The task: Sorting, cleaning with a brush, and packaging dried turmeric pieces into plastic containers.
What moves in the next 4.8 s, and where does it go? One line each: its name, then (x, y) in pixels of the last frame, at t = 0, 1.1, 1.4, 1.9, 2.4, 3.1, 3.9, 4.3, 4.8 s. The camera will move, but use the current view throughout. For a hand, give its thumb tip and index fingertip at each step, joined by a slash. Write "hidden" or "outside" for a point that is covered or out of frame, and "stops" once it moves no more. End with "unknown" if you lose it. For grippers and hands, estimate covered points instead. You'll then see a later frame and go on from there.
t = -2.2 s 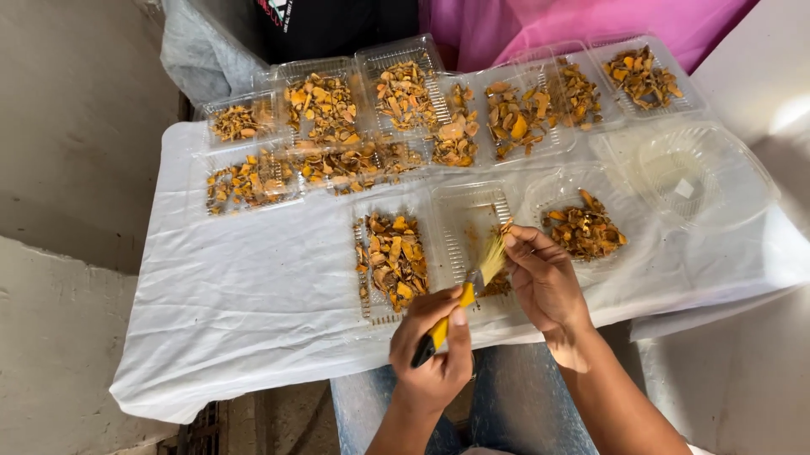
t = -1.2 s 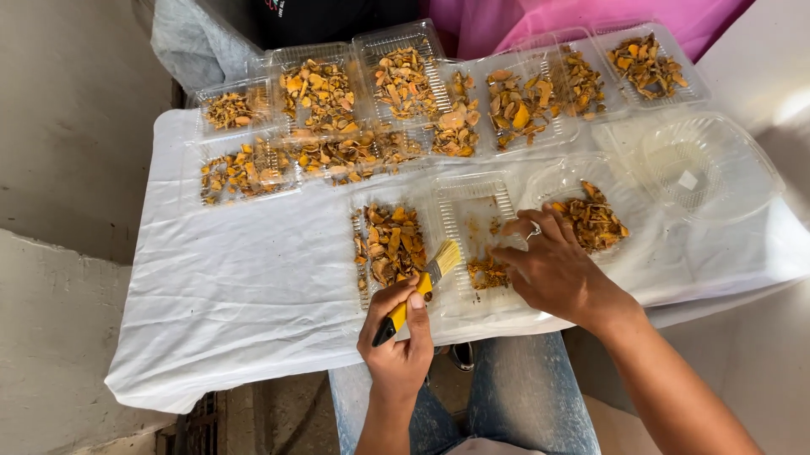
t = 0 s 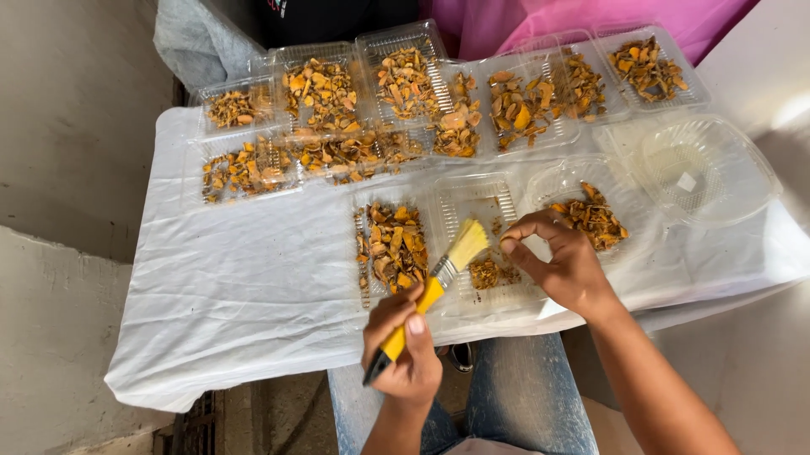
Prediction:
yellow-handled paintbrush: (430, 293) (435, 277) (436, 277) (438, 281) (431, 281) (425, 281) (463, 296) (430, 287) (434, 283)
small dried turmeric piece: (504, 240) (609, 210) hidden hidden hidden hidden hidden hidden hidden
small dried turmeric piece: hidden hidden hidden hidden hidden hidden (514, 243) (585, 233) hidden
left hand: (423, 319)/(417, 302) (428, 293)/(425, 279) (431, 288)/(429, 278) (433, 291)/(430, 282) (423, 292)/(420, 281) (419, 292)/(416, 281) (449, 318)/(444, 305) (422, 303)/(419, 288) (427, 294)/(424, 283)
right hand: (506, 246)/(504, 241) (618, 214)/(616, 207) (535, 235)/(514, 217) (526, 260)/(502, 252) (506, 260)/(498, 253) (487, 272)/(495, 276) (517, 251)/(516, 246) (594, 235)/(591, 228) (531, 285)/(503, 279)

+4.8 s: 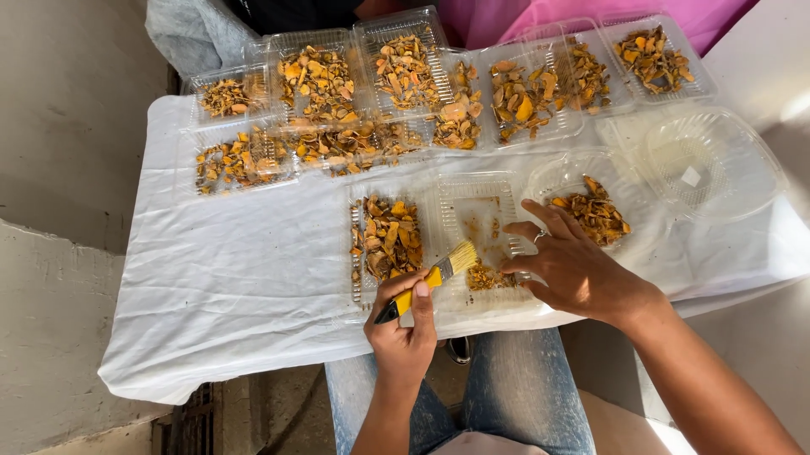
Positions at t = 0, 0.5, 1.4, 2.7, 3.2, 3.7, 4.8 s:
yellow-handled paintbrush: (430, 279) (431, 279) (461, 293) (442, 291) (457, 295) (410, 287) (399, 283)
small dried turmeric piece: hidden hidden (517, 235) (515, 234) (505, 236) (599, 202) hidden
left hand: (423, 291)/(421, 279) (425, 288)/(421, 280) (449, 320)/(444, 304) (438, 316)/(435, 300) (453, 318)/(450, 303) (406, 309)/(400, 293) (393, 302)/(388, 289)
right hand: (529, 281)/(501, 275) (515, 283)/(498, 278) (518, 249)/(513, 235) (520, 245)/(521, 232) (512, 251)/(511, 236) (599, 211)/(600, 204) (470, 276)/(476, 279)

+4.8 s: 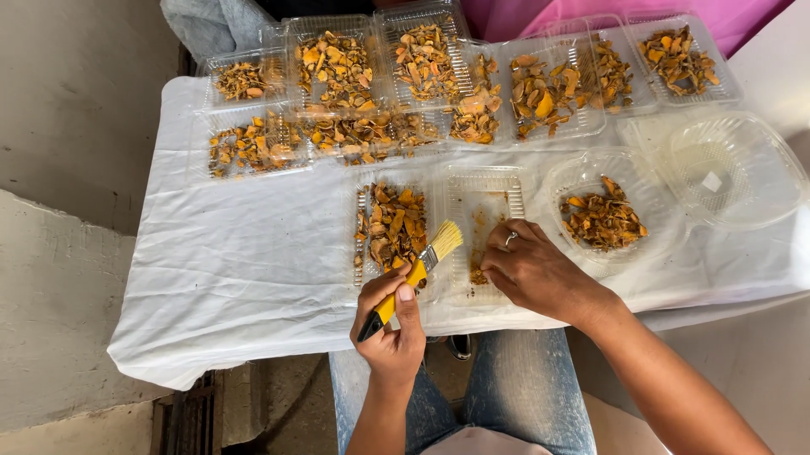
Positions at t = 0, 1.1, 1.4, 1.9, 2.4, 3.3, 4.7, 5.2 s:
yellow-handled paintbrush: (414, 274) (413, 286) (448, 301) (398, 292) (322, 310) (270, 405) (210, 223) (264, 276)
rectangular clear clamshell container of turmeric: (438, 233) (438, 233) (438, 233) (438, 233) (438, 233) (348, 270) (343, 271) (318, 266)
small dried turmeric piece: hidden (482, 261) (507, 233) (614, 212) hidden hidden hidden hidden
left hand: (408, 293)/(403, 279) (407, 307)/(401, 293) (441, 326)/(434, 311) (389, 317)/(381, 304) (298, 340)/(289, 330) (297, 394)/(296, 364) (259, 216)/(256, 193) (275, 311)/(283, 276)
right hand: (483, 271)/(489, 274) (489, 264)/(486, 263) (513, 244)/(505, 248) (624, 220)/(622, 209) (518, 308)/(514, 281) (317, 389)/(273, 334) (378, 352)/(362, 330) (362, 330)/(351, 322)

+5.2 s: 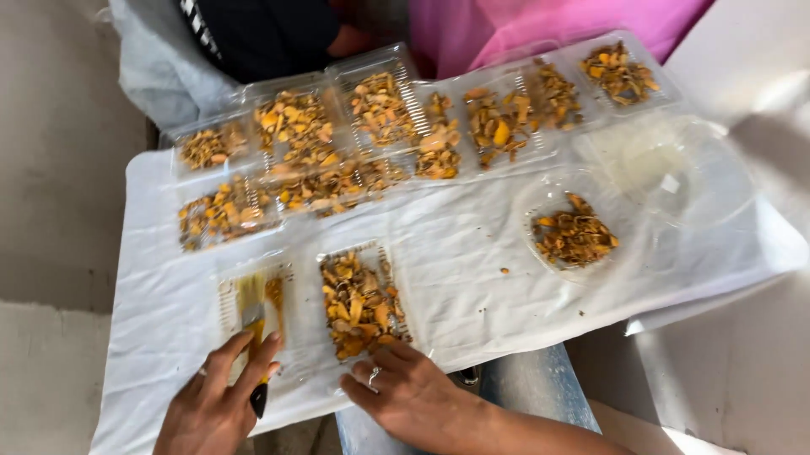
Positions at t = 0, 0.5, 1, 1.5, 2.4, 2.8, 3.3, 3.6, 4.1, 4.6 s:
yellow-handled paintbrush: (254, 339) (318, 305) stops
rectangular clear clamshell container of turmeric: (310, 318) (316, 303) (327, 295) (339, 299) stops
heart-shaped clear clamshell container of turmeric: (613, 205) (613, 205) (624, 213) (623, 216) (630, 216) stops
left hand: (270, 373)/(273, 337) (246, 364)/(272, 330) (422, 363)/(414, 337) (506, 292)/(503, 282) (366, 296)/(358, 293) (377, 293)/(365, 296) (469, 243)/(490, 233) (495, 237)/(493, 238) (396, 281)/(391, 284) (400, 327)/(386, 315)
right hand: (360, 385)/(347, 378) (580, 321)/(576, 302) (579, 305)/(577, 280) (581, 299)/(581, 276) (593, 330)/(593, 309) (597, 328)/(593, 322) (622, 334)/(620, 326) (632, 339)/(630, 332) (645, 341)/(644, 327) (592, 313)/(593, 292)

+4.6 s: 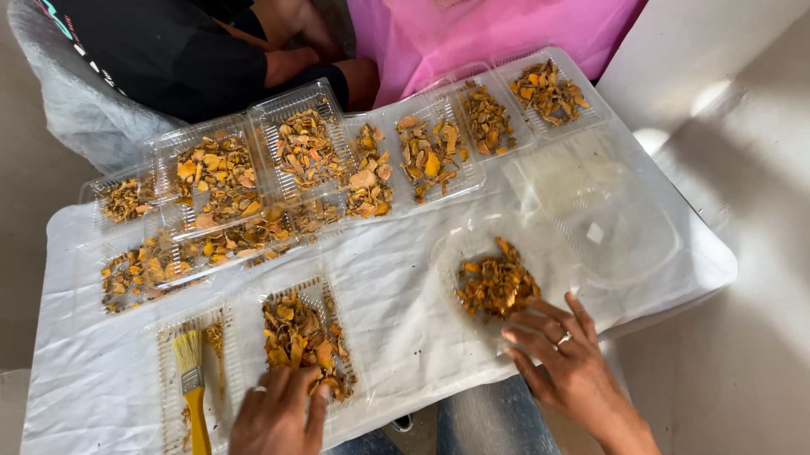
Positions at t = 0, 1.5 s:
rectangular clear clamshell container of turmeric: (253, 367) (295, 359)
heart-shaped clear clamshell container of turmeric: (542, 250) (538, 282)
left hand: (324, 386)/(313, 372) (391, 375)/(388, 363)
right hand: (510, 352)/(507, 332) (542, 183)/(557, 181)

